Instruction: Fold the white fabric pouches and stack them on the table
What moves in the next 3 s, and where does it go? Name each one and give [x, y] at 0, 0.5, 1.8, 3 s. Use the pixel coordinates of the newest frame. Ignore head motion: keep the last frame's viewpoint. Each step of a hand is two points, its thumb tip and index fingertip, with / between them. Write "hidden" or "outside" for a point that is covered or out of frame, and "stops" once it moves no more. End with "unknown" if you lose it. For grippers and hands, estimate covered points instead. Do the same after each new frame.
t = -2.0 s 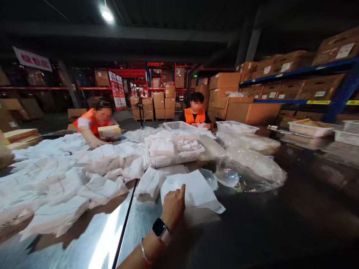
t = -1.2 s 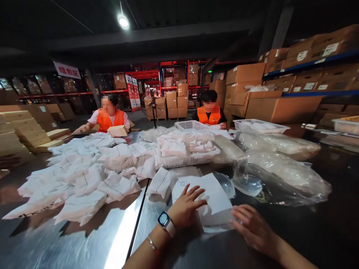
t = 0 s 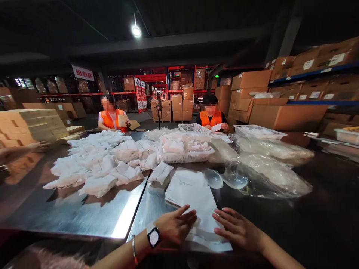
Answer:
white fabric pouch: [203, 218] [204, 220] [198, 204] [197, 205]
left hand: [187, 233]/[193, 224] [191, 231]/[202, 218] [186, 201]/[191, 210] [179, 194]/[181, 201]
right hand: [223, 231]/[213, 227] [219, 230]/[205, 222] [216, 205]/[211, 213] [209, 196]/[213, 209]

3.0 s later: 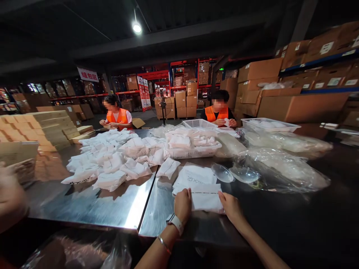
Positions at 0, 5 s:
white fabric pouch: [193, 178] [205, 173]
left hand: [188, 188]/[190, 195] [215, 203]/[219, 204]

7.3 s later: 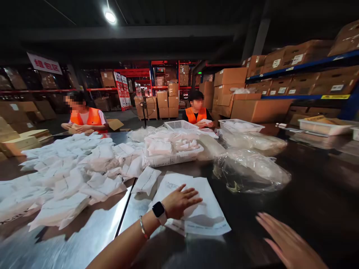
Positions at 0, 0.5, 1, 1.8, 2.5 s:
white fabric pouch: [203, 206] [201, 206] [209, 211] [213, 219] [212, 219]
left hand: [183, 210]/[200, 199] [193, 225]/[202, 213] [198, 232]/[201, 231] [195, 217]/[194, 229] [189, 207]/[193, 213]
right hand: [250, 227]/[239, 212] [219, 216]/[206, 214] [233, 231]/[220, 227] [230, 220]/[228, 230] [228, 210]/[231, 224]

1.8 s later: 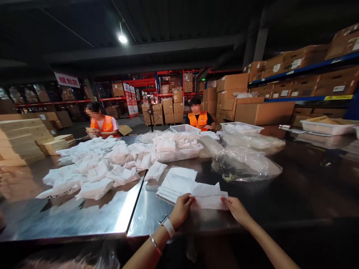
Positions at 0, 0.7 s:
left hand: [194, 194]/[194, 205] [190, 189]/[193, 195]

